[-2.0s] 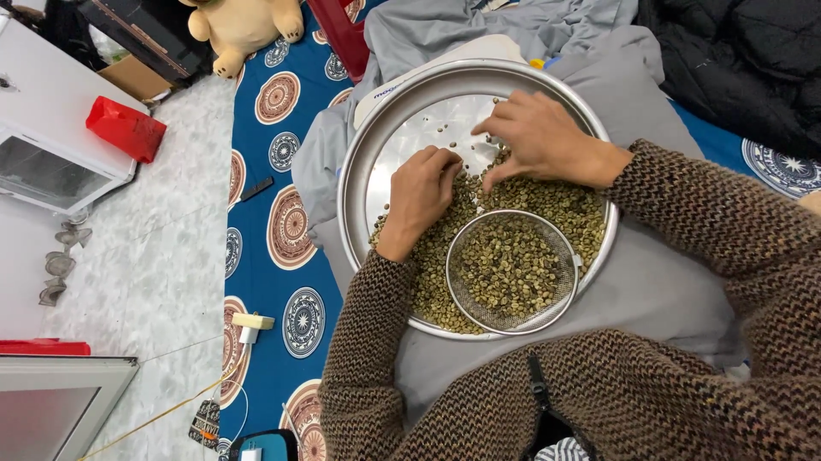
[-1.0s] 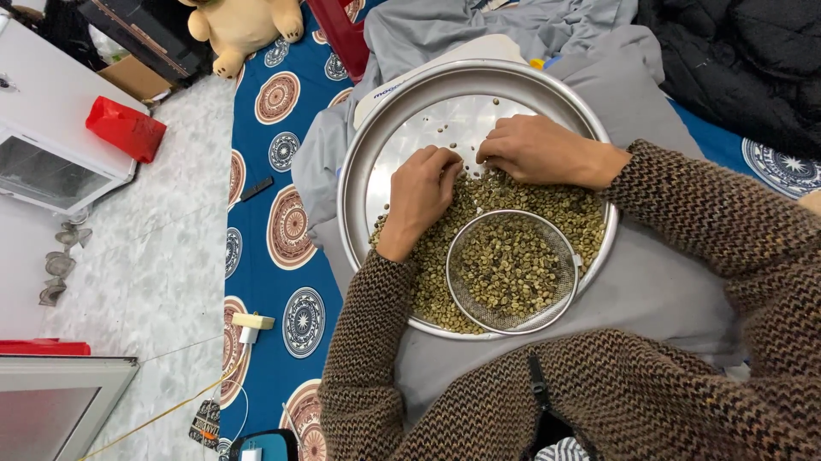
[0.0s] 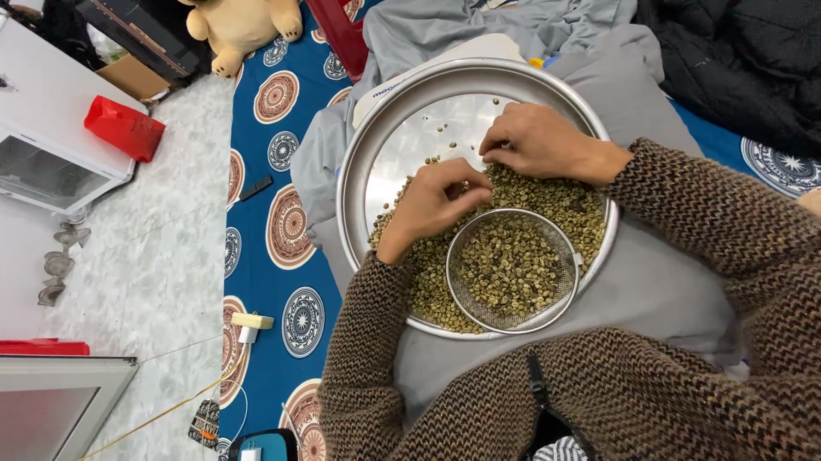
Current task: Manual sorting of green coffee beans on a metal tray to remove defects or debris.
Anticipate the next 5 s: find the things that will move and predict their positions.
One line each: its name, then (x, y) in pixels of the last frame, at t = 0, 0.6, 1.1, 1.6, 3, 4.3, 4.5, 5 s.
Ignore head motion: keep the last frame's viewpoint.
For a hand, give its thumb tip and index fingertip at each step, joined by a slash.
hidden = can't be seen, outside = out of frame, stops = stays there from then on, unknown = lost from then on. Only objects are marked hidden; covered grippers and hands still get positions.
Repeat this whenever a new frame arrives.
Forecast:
left hand: (489, 194)/(493, 187) (475, 160)/(476, 157) (461, 167)/(467, 160) (462, 160)/(472, 158) (474, 170)/(472, 163) (470, 168)/(471, 166) (471, 167)/(475, 162) (502, 222)/(510, 215)
right hand: (489, 154)/(490, 152) (485, 164)/(480, 159) (503, 190)/(496, 163) (487, 164)/(488, 157) (488, 159)/(494, 155) (489, 163)/(492, 154) stops

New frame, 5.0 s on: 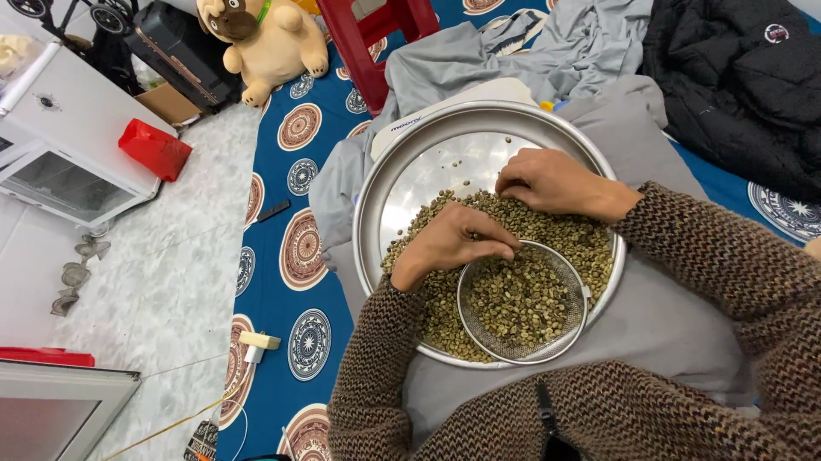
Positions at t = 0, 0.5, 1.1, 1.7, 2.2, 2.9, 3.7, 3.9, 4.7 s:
green coffee beans: (508, 220) (503, 223) (477, 227) (487, 212) (497, 217) (497, 218) (497, 220) (497, 220) (513, 223)
left hand: (513, 252)/(521, 246) (493, 209)/(493, 206) (467, 204)/(462, 199) (489, 222)/(484, 190) (477, 184)/(475, 181) (477, 188)/(470, 186) (478, 186)/(462, 195) (478, 186)/(462, 197) (499, 211)/(488, 217)
right hand: (507, 193)/(505, 192) (502, 190)/(505, 187) (500, 259)/(493, 252) (502, 211)/(492, 187) (502, 188)/(501, 179) (498, 190)/(504, 184) (494, 190)/(505, 186) (494, 194)/(505, 190) (493, 197)/(498, 193)

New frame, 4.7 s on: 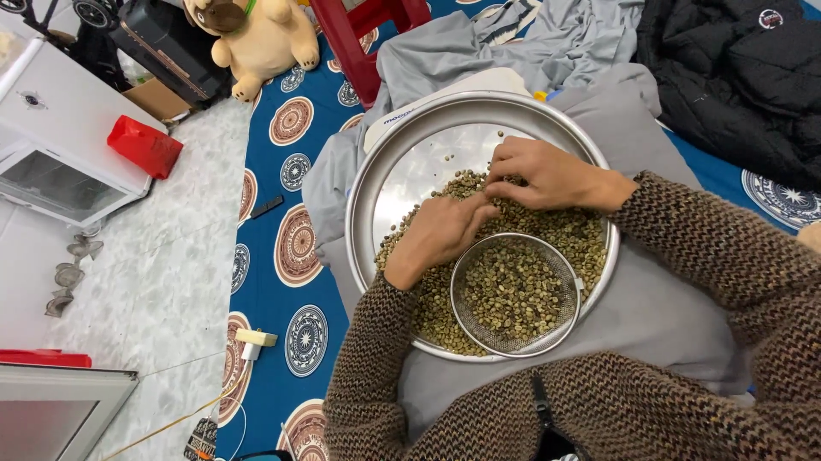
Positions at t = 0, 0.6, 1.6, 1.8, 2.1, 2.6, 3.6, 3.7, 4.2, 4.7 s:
green coffee beans: (508, 216) (494, 216) (492, 213) (492, 213) (491, 213) (491, 213) (508, 217) (491, 218) stops
left hand: (494, 205)/(483, 211) (479, 212)/(479, 196) (468, 187)/(469, 183) (469, 190)/(468, 184) (471, 190)/(468, 184) (469, 184)/(474, 181) (497, 231)/(500, 229) (477, 206)/(479, 197) (479, 193)/(476, 187) (476, 186)/(471, 184)
right hand: (487, 191)/(493, 187) (500, 201)/(498, 187) (497, 188)/(502, 183) (498, 188)/(503, 181) (500, 188)/(506, 180) (499, 192)/(501, 181) (498, 201)/(493, 187) (496, 218)/(490, 186) (499, 193)/(499, 181) (495, 189)/(503, 184)

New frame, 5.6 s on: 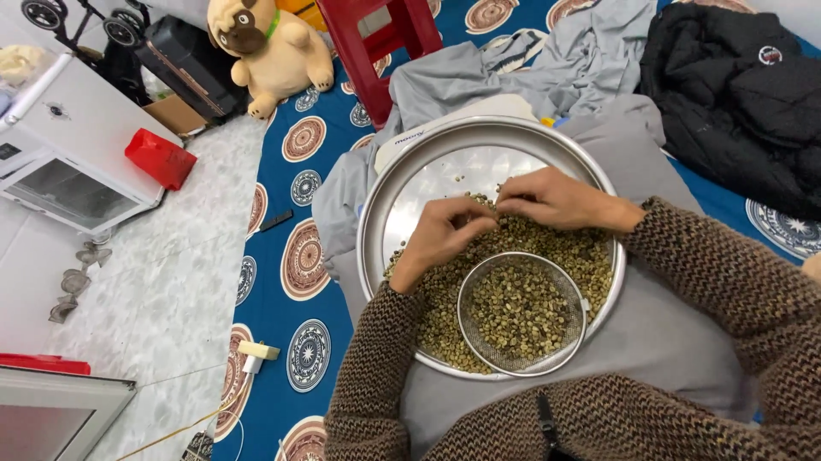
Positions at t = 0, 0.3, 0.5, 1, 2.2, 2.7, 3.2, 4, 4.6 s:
green coffee beans: (509, 234) (481, 210) (480, 210) (500, 226) (497, 229) (496, 229) (497, 229) (494, 214) (492, 229)
left hand: (498, 226)/(496, 219) (498, 219)/(494, 164) (493, 220)/(493, 164) (489, 222)/(485, 205) (478, 203)/(480, 196) (482, 201)/(476, 197) (490, 213)/(494, 210) (520, 266)/(529, 266) (483, 251)/(486, 216)
right hand: (505, 204)/(494, 210) (505, 261)/(498, 264) (512, 276)/(509, 271) (502, 214)/(500, 189) (503, 207)/(512, 199) (502, 212)/(508, 202) (509, 212)/(506, 201) (504, 197)/(508, 193) (509, 235)/(487, 209)

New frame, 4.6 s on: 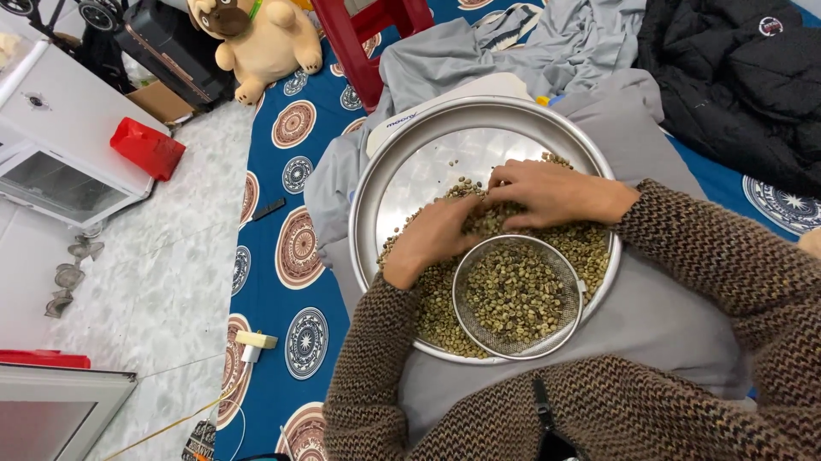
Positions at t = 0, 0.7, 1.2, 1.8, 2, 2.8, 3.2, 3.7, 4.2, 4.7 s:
left hand: (479, 242)/(482, 206) (482, 194)/(472, 191) (476, 190)/(477, 185) (471, 188)/(474, 183) (475, 189)/(477, 187) (474, 195)/(474, 192) (476, 193)/(476, 191) (473, 193)/(476, 185) (473, 193)/(478, 180) (476, 193)/(474, 189)
right hand: (506, 226)/(484, 200) (500, 196)/(511, 183) (502, 189)/(507, 181) (506, 187)/(502, 182) (504, 184)/(500, 176) (493, 204)/(494, 185) (505, 208)/(502, 196) (503, 191)/(501, 182) (508, 187)/(503, 181) (505, 187)/(508, 180)

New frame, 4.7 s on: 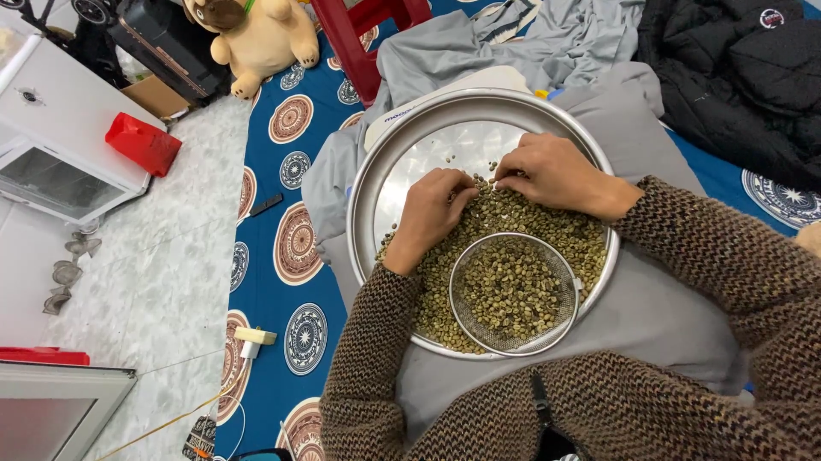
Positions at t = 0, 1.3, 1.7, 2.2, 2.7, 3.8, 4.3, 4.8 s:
green coffee beans: (491, 213) (491, 212) (491, 212) (472, 217) (488, 209) stops
left hand: (475, 190)/(472, 186) (469, 191)/(468, 186) (468, 189)/(470, 186) (468, 191)/(469, 188) (495, 221)/(488, 200) (474, 189)/(467, 187) (478, 194)/(464, 194) (475, 217)/(472, 195)
right hand: (504, 184)/(506, 176) (499, 184)/(503, 175) (493, 189)/(500, 182) (503, 257)/(502, 254) (500, 208)/(496, 189) (509, 191)/(507, 185) (507, 185)/(510, 178) (496, 215)/(495, 189)

